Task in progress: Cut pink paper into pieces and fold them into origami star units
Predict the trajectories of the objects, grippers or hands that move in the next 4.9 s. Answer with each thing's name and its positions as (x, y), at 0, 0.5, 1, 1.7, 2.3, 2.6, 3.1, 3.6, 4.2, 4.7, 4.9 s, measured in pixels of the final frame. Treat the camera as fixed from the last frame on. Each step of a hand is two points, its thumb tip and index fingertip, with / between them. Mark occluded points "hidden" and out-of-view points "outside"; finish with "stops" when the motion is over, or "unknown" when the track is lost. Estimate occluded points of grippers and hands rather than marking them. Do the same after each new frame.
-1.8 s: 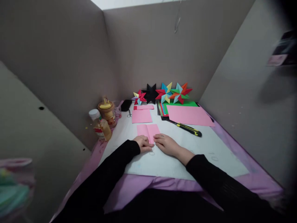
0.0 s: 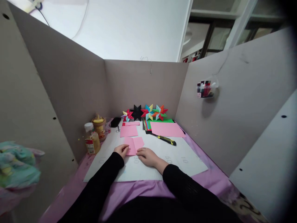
folded pink paper: (134, 146) (134, 145) (135, 148) (134, 150) (134, 150) (134, 151) (134, 151) (136, 149) (135, 150) (136, 151) (137, 151)
left hand: (128, 147)/(129, 146) (128, 146)/(129, 146) (131, 150)/(131, 148) (132, 154)/(132, 151) (131, 151)/(131, 149) (127, 148)/(130, 146) (129, 152)/(131, 149) (133, 158)/(134, 155) (137, 162)/(138, 160) (135, 156)/(132, 159) (135, 155)/(132, 158)
right hand: (139, 157)/(135, 155) (139, 156)/(135, 155) (141, 155)/(137, 155) (141, 163)/(137, 161) (143, 153)/(142, 151) (143, 153)/(142, 149) (142, 164)/(138, 160) (143, 161)/(139, 159) (145, 159)/(141, 159) (147, 163)/(142, 164) (147, 162)/(142, 163)

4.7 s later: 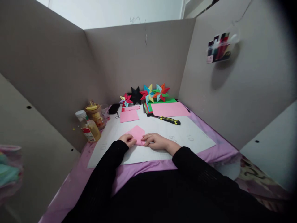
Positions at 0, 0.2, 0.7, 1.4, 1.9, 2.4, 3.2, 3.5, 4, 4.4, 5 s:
right hand: (149, 145)/(143, 147) (149, 144)/(143, 146) (147, 142)/(141, 139) (147, 145)/(140, 144) (145, 148)/(139, 144) (141, 151)/(135, 139) (141, 151)/(135, 140) (142, 151)/(136, 141) (144, 146)/(138, 141) (146, 145)/(140, 146) (147, 145)/(141, 148)

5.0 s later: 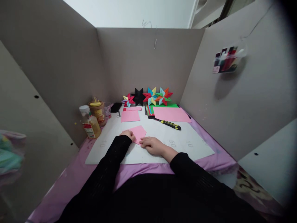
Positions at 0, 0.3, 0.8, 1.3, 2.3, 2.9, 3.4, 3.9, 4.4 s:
left hand: (134, 137)/(133, 138) (134, 137)/(133, 139) (134, 137)/(133, 138) (134, 137)/(133, 138) (131, 139)/(128, 131) (128, 142)/(132, 141) (131, 154)/(138, 145) (128, 155)/(136, 142) (128, 144)/(129, 134)
right hand: (147, 147)/(141, 149) (147, 147)/(141, 149) (140, 151)/(135, 140) (140, 151)/(136, 143) (140, 151)/(137, 143) (140, 151)/(136, 142) (140, 152)/(136, 142) (140, 152)/(136, 142) (141, 152)/(138, 133)

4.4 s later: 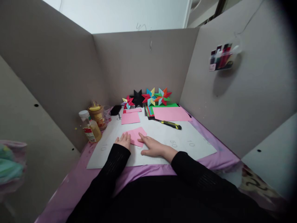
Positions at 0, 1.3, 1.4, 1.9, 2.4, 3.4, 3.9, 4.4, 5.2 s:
folded pink paper: (135, 136) (136, 134) (135, 133) (136, 134) (135, 136) (136, 136) (136, 136) (143, 127) (144, 136)
left hand: (128, 147)/(129, 137) (136, 148)/(134, 138) (140, 148)/(139, 136) (144, 150)/(143, 140) (141, 153)/(143, 145) (135, 150)/(130, 141) (130, 145)/(125, 137) (131, 136)/(119, 127) (141, 138)/(140, 135)
right hand: (142, 154)/(138, 135) (141, 154)/(137, 145) (141, 153)/(137, 147) (144, 145)/(143, 147) (145, 141)/(144, 137) (143, 148)/(139, 146) (149, 138)/(147, 131) (152, 134)/(150, 128) (155, 130)/(159, 124)

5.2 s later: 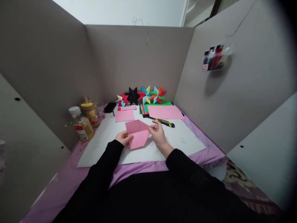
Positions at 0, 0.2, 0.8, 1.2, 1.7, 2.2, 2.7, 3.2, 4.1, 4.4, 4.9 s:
folded pink paper: (137, 133) (136, 134) (133, 138) (134, 137) (133, 126) (133, 126) (137, 128) (140, 130) stops
left hand: (134, 136)/(134, 132) (132, 134)/(133, 131) (129, 133)/(130, 131) (127, 130)/(128, 125) (136, 137)/(134, 136) (134, 134)/(133, 136) (134, 134)/(133, 135) (136, 135)/(136, 139) (133, 133)/(132, 136) (135, 135)/(134, 137) (137, 136)/(133, 139)
right hand: (149, 128)/(153, 122) (146, 131)/(147, 127) (146, 137)/(141, 133) (144, 134)/(143, 131) (143, 129)/(142, 124) (137, 136)/(138, 136) (137, 137)/(138, 138) (137, 136)/(137, 137) (136, 139)/(139, 143) (136, 139)/(141, 143) (137, 139)/(137, 139)

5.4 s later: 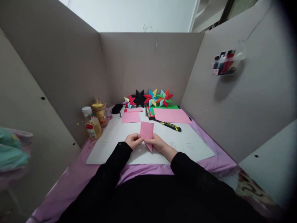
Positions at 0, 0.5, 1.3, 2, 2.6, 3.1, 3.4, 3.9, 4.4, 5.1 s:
folded pink paper: (147, 132) (147, 131) (145, 131) (141, 128) (146, 136) (145, 134) (147, 133) (143, 131) (144, 132) (145, 132)
left hand: (144, 139)/(141, 141) (143, 139)/(138, 141) (144, 139)/(141, 142) (139, 133)/(137, 137) (141, 136)/(139, 140) (140, 133)/(139, 138) (143, 132)/(140, 136) (139, 128)/(139, 127) (139, 128)/(140, 129) (141, 130)/(141, 132)
right hand: (144, 141)/(144, 141) (143, 141)/(143, 133) (144, 141)/(146, 132) (147, 135)/(147, 132) (146, 136)/(145, 138) (146, 136)/(145, 137) (147, 133)/(147, 122) (147, 126)/(147, 129) stops

